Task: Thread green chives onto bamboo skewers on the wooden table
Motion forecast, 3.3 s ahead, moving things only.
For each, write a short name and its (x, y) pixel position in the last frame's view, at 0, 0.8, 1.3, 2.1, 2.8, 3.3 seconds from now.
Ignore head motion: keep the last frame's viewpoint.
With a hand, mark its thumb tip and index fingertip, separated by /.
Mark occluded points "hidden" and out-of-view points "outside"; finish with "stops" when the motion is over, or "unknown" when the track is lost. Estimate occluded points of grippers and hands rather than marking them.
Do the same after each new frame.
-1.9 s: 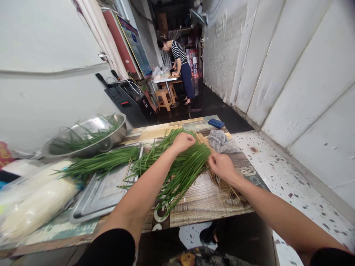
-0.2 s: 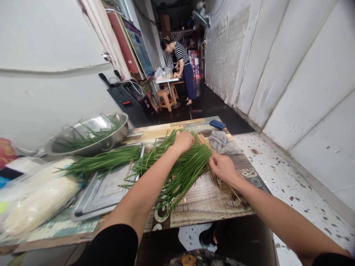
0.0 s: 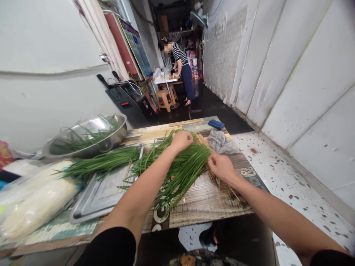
left hand: (192, 141)/(192, 143) (194, 143)/(194, 143) (194, 144)/(195, 146) (192, 142)/(193, 135) (195, 141)/(195, 140) (194, 142)/(194, 142)

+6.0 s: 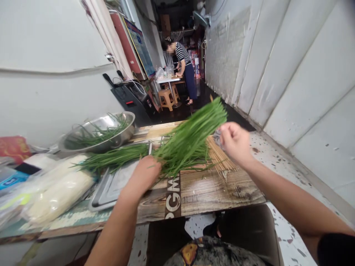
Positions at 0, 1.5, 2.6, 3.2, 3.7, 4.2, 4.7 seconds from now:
bamboo skewer threaded with green chives: (195, 133) (197, 155) (201, 158) (201, 158) (201, 158) (199, 156) (199, 156)
right hand: (224, 128)/(220, 133) (217, 152)/(217, 157) (221, 156)/(223, 160) (222, 155)/(224, 159) (222, 155)/(224, 158) (219, 152)/(218, 157) (218, 152)/(216, 155)

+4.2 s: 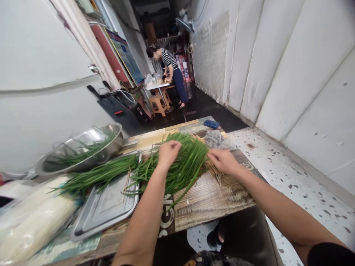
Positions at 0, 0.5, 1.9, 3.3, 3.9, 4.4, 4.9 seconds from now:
left hand: (180, 145)/(181, 145) (188, 142)/(188, 141) (188, 143)/(188, 140) (190, 143)/(192, 140) (185, 148)/(186, 150) (185, 146)/(187, 146) (189, 142)/(191, 141)
right hand: (210, 156)/(210, 160) (209, 155)/(209, 159) (209, 156)/(209, 160) (210, 156)/(208, 159) (215, 159)/(218, 163) (213, 153)/(212, 157) (211, 153)/(208, 156)

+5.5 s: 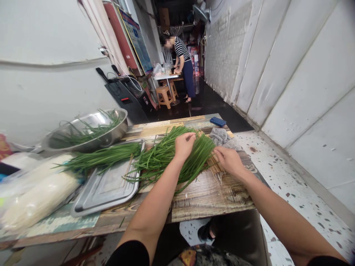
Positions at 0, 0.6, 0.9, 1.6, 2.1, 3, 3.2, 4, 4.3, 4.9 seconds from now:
bamboo skewer threaded with green chives: (198, 156) (198, 156) (198, 156) (198, 156) (198, 156) (197, 156) (198, 159) (205, 153) (199, 155) (199, 155)
left hand: (194, 137)/(196, 134) (194, 137)/(196, 135) (195, 137)/(197, 134) (193, 137)/(196, 134) (194, 137)/(197, 134) (188, 138)/(195, 136) (193, 145)/(193, 146) (198, 141)/(200, 142) (195, 138)/(198, 137) (197, 136)/(200, 138)
right hand: (215, 151)/(213, 154) (216, 151)/(212, 154) (216, 151)/(212, 154) (215, 151)/(212, 154) (215, 151)/(212, 155) (217, 152)/(216, 156) (220, 154)/(221, 159) (220, 155)/(221, 155) (217, 151)/(217, 154) (216, 152)/(215, 156)

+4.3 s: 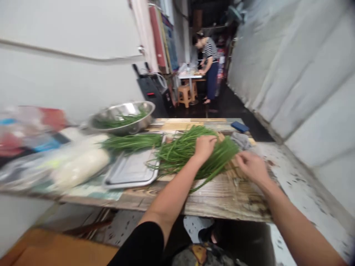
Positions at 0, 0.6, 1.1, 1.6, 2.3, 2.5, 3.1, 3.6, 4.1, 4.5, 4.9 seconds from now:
left hand: (217, 140)/(220, 139) (219, 138)/(222, 140) (218, 141)/(220, 138) (218, 139)/(221, 138) (218, 138)/(221, 140) (218, 139)/(221, 140) (212, 139)/(217, 138) (210, 148)/(213, 147) (194, 145)/(199, 146) (203, 147)/(208, 148) (209, 143)/(210, 145)

